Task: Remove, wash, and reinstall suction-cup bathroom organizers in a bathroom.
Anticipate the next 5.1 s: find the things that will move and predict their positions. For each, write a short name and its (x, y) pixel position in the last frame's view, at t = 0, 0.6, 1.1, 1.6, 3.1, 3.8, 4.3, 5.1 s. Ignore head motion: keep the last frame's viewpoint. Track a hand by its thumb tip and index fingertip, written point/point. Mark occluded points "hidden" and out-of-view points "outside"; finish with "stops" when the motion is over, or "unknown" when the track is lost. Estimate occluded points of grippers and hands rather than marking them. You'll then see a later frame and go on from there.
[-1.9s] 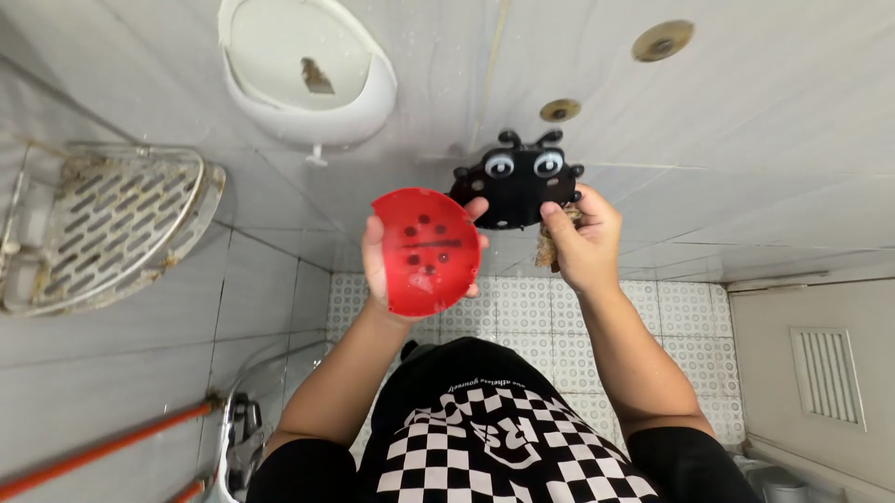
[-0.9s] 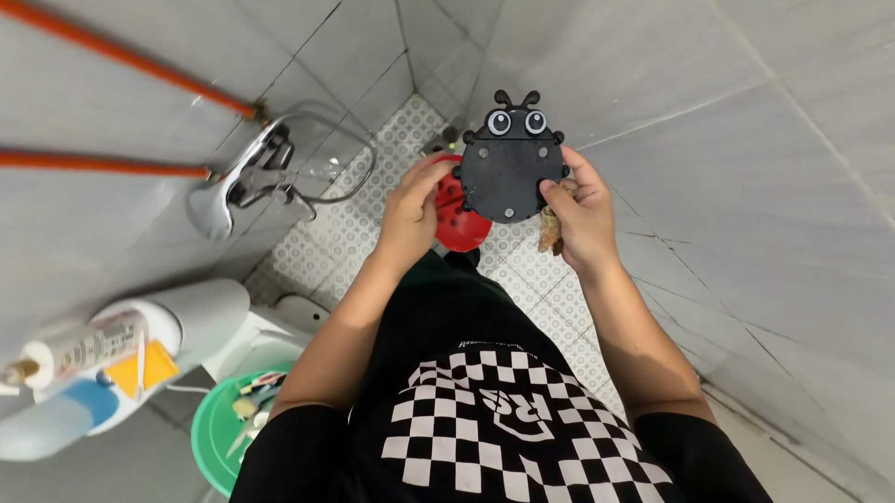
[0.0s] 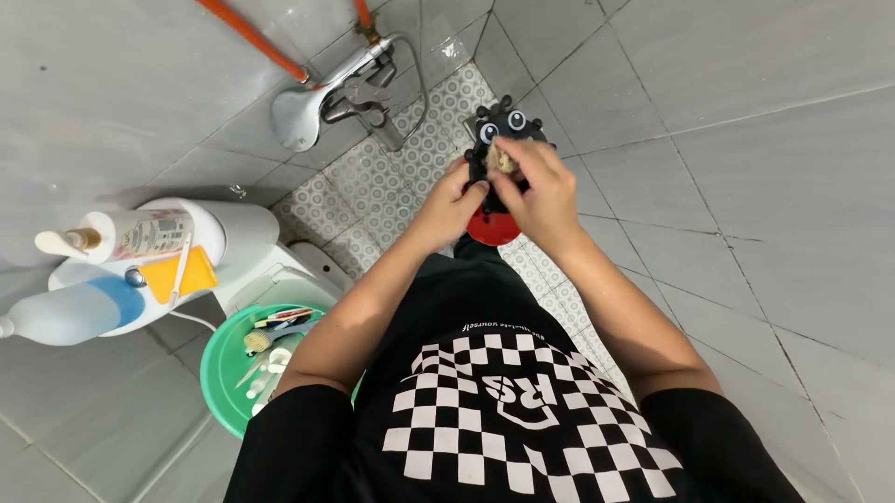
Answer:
black ladybug backplate: (506, 145) (451, 153) (423, 204) (411, 139) (415, 161) (427, 151) (436, 160) (427, 130)
red spotted ladybug shell: (494, 228) (439, 239) (422, 249) (409, 220) (419, 230) (422, 226) (434, 228) (414, 191)
worn yellow-brown sponge: (499, 159) (408, 196) (398, 177) (391, 194) (428, 155) (424, 205) (450, 141) (460, 168)
left hand: (485, 184)/(494, 174) (426, 198)/(430, 184) (409, 206)/(415, 191) (389, 175)/(397, 182) (394, 183)/(408, 186) (402, 172)/(412, 179) (417, 178)/(427, 180) (383, 164)/(407, 167)
right hand: (490, 176)/(500, 141) (426, 194)/(404, 182) (420, 180)/(397, 161) (416, 194)/(394, 176) (442, 169)/(430, 155) (439, 214)/(424, 198) (468, 142)/(465, 122) (472, 161)/(473, 150)

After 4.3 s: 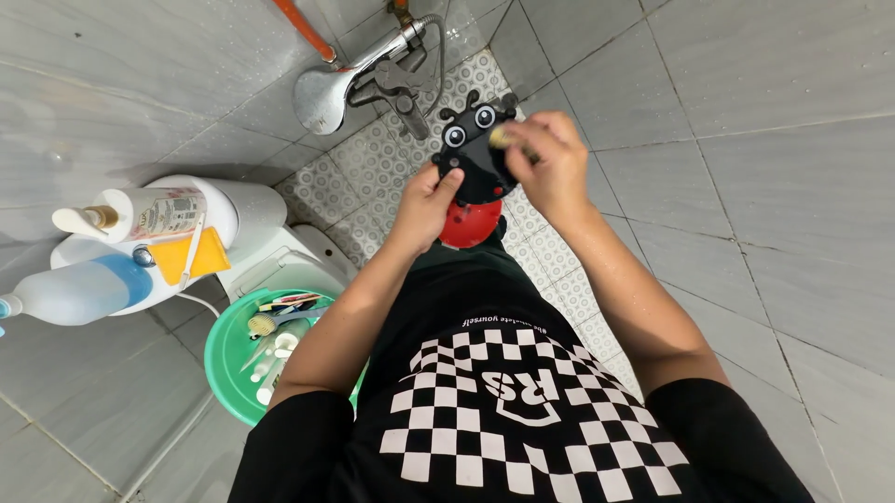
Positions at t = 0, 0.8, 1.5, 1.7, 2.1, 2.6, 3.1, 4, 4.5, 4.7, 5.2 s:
black ladybug backplate: (478, 154) (479, 123) (475, 166) (472, 169) (470, 156) (470, 159) (432, 172) (419, 171) (417, 164) stops
red spotted ladybug shell: (471, 224) (454, 185) (456, 233) (458, 235) (458, 229) (459, 235) (428, 226) (426, 209) (430, 196) stops
worn yellow-brown sponge: (501, 137) (510, 166) (524, 162) (487, 171) (468, 190) (452, 189) (500, 181) (438, 95) (444, 155) (439, 148) (413, 109)
left hand: (458, 171)/(466, 174) (426, 156)/(447, 159) (446, 183)/(453, 183) (452, 187)/(455, 191) (443, 180)/(451, 182) (449, 189)/(456, 184) (409, 181)/(419, 182) (408, 180)/(412, 180) stops
right hand: (519, 138)/(520, 119) (522, 159)/(526, 148) (523, 168)/(523, 155) (501, 177)/(497, 158) (486, 192)/(480, 177) (472, 191)/(463, 176) (500, 161)/(494, 151) (423, 77)/(425, 90) (436, 136)/(434, 136) (428, 121)/(422, 120) (400, 114)/(401, 91)

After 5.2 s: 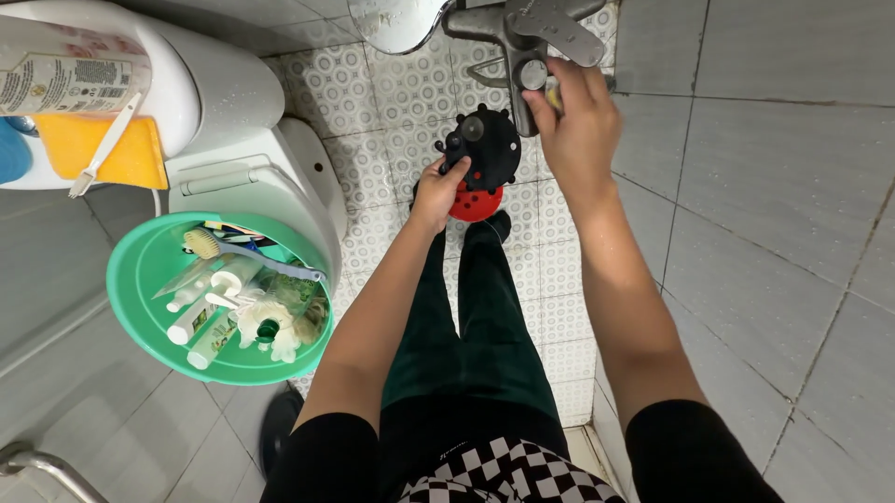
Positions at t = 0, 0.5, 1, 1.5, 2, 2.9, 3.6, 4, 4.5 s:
black ladybug backplate: (482, 148) (489, 149) (482, 145) (567, 130) (599, 148) (593, 152) (593, 155) (601, 160) (563, 136)
red spotted ladybug shell: (475, 204) (484, 200) (483, 189) (516, 158) (549, 123) (533, 130) (509, 157) (552, 132) (486, 123)
worn yellow-brown sponge: (554, 96) (564, 137) (494, 116) (583, 174) (596, 201) (590, 204) (587, 206) (593, 210) (567, 186)
left hand: (466, 158)/(472, 156) (474, 156)/(479, 155) (469, 151)/(473, 149) (514, 117)/(520, 112) (529, 123)/(541, 122) (528, 115)/(532, 107) (495, 115)/(520, 124) (545, 94)/(538, 100) (459, 122)/(465, 109)
right hand: (527, 93)/(554, 58) (565, 101)/(556, 103) (474, 107)/(471, 102) (584, 141)/(590, 137) (612, 169)/(615, 173) (607, 173)/(612, 174) (606, 177)/(608, 180) (614, 184)/(616, 186) (580, 157)/(586, 158)

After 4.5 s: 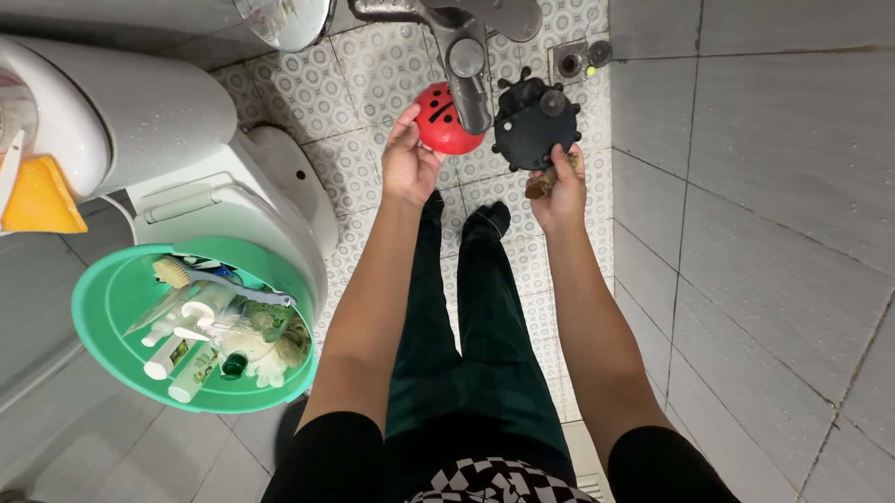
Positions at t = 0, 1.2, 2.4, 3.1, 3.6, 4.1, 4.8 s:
black ladybug backplate: (536, 124) (406, 149) (435, 181) (447, 191) (450, 195) (627, 291) (648, 259)
red spotted ladybug shell: (445, 119) (410, 203) (422, 229) (431, 240) (432, 243) (571, 361) (592, 343)
worn yellow-brown sponge: (545, 182) (453, 125) hidden outside outside hidden hidden
left hand: (413, 120)/(419, 105) (390, 166)/(396, 156) (412, 191)/(422, 186) (420, 201)/(430, 199) (424, 203)/(434, 207) (579, 301)/(594, 290) (602, 276)/(612, 271)
right hand: (556, 147)/(564, 147) (431, 84)/(436, 82) (496, 95)/(491, 84) outside outside unknown

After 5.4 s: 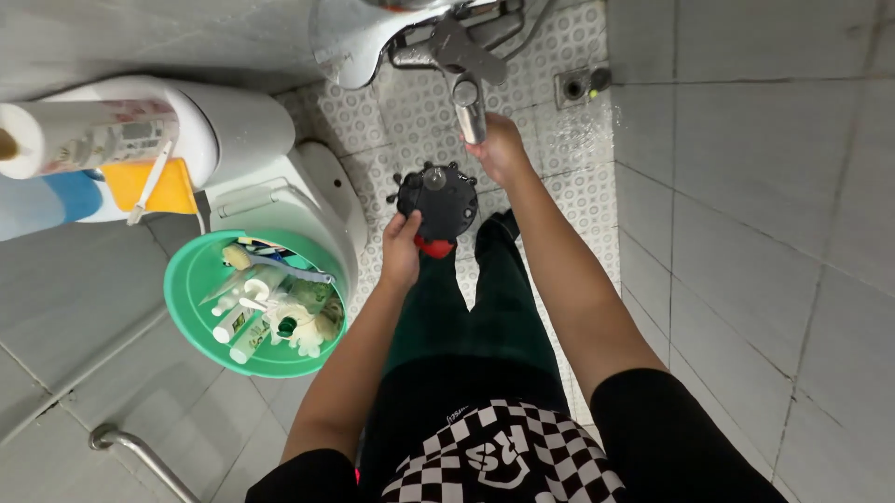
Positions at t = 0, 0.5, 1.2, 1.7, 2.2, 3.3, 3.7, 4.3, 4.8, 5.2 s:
black ladybug backplate: (438, 201) (517, 146) (444, 180) (503, 152) (451, 175) (420, 145) (438, 155) (506, 146) (461, 173) (497, 157)
red spotted ladybug shell: (435, 247) hidden hidden hidden (427, 148) (386, 126) (409, 135) hidden hidden hidden
left hand: (416, 214)/(425, 209) (496, 138)/(499, 141) (424, 164)/(426, 180) (498, 136)/(491, 136) (437, 157)/(430, 166) (402, 138)/(395, 156) (425, 143)/(419, 158) (504, 123)/(497, 114) (443, 148)/(451, 155) (490, 142)/(488, 142)
right hand: (477, 117)/(471, 118) (543, 128)/(536, 123) (457, 110)/(454, 119) (526, 108)/(521, 106) (459, 121)/(462, 117) (490, 112)/(493, 108) (459, 143)/(465, 138) (525, 127)/(518, 127) (447, 124)/(459, 149) (514, 117)/(517, 107)

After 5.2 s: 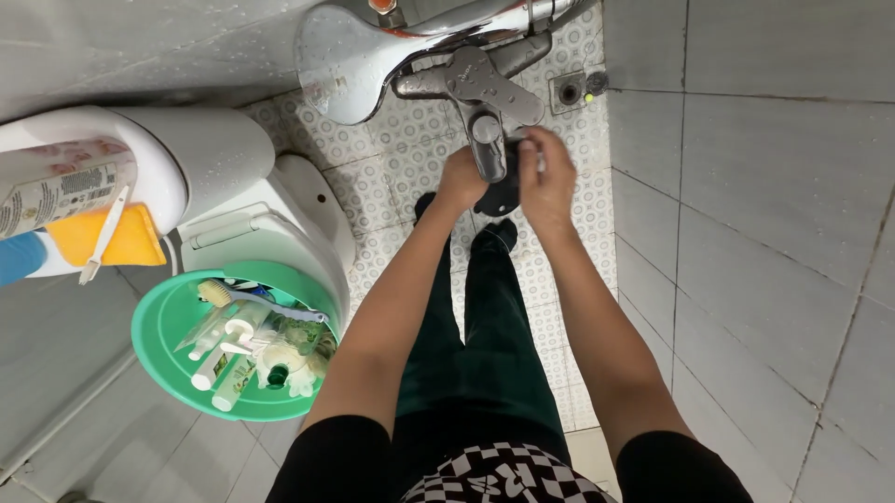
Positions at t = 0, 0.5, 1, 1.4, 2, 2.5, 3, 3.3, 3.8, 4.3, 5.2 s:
black ladybug backplate: (503, 182) (487, 218) (586, 297) (831, 385) outside outside outside outside outside outside outside
red spotted ladybug shell: hidden hidden (532, 324) (642, 305) outside outside hidden hidden hidden outside outside
left hand: (491, 162)/(489, 161) (461, 192)/(469, 201) (559, 259)/(561, 273) (655, 311)/(650, 303) outside outside outside outside outside outside outside
right hand: (528, 143)/(530, 130) (516, 149)/(506, 121) (631, 330)/(618, 299) (821, 408)/(878, 394) outside outside outside outside outside unknown

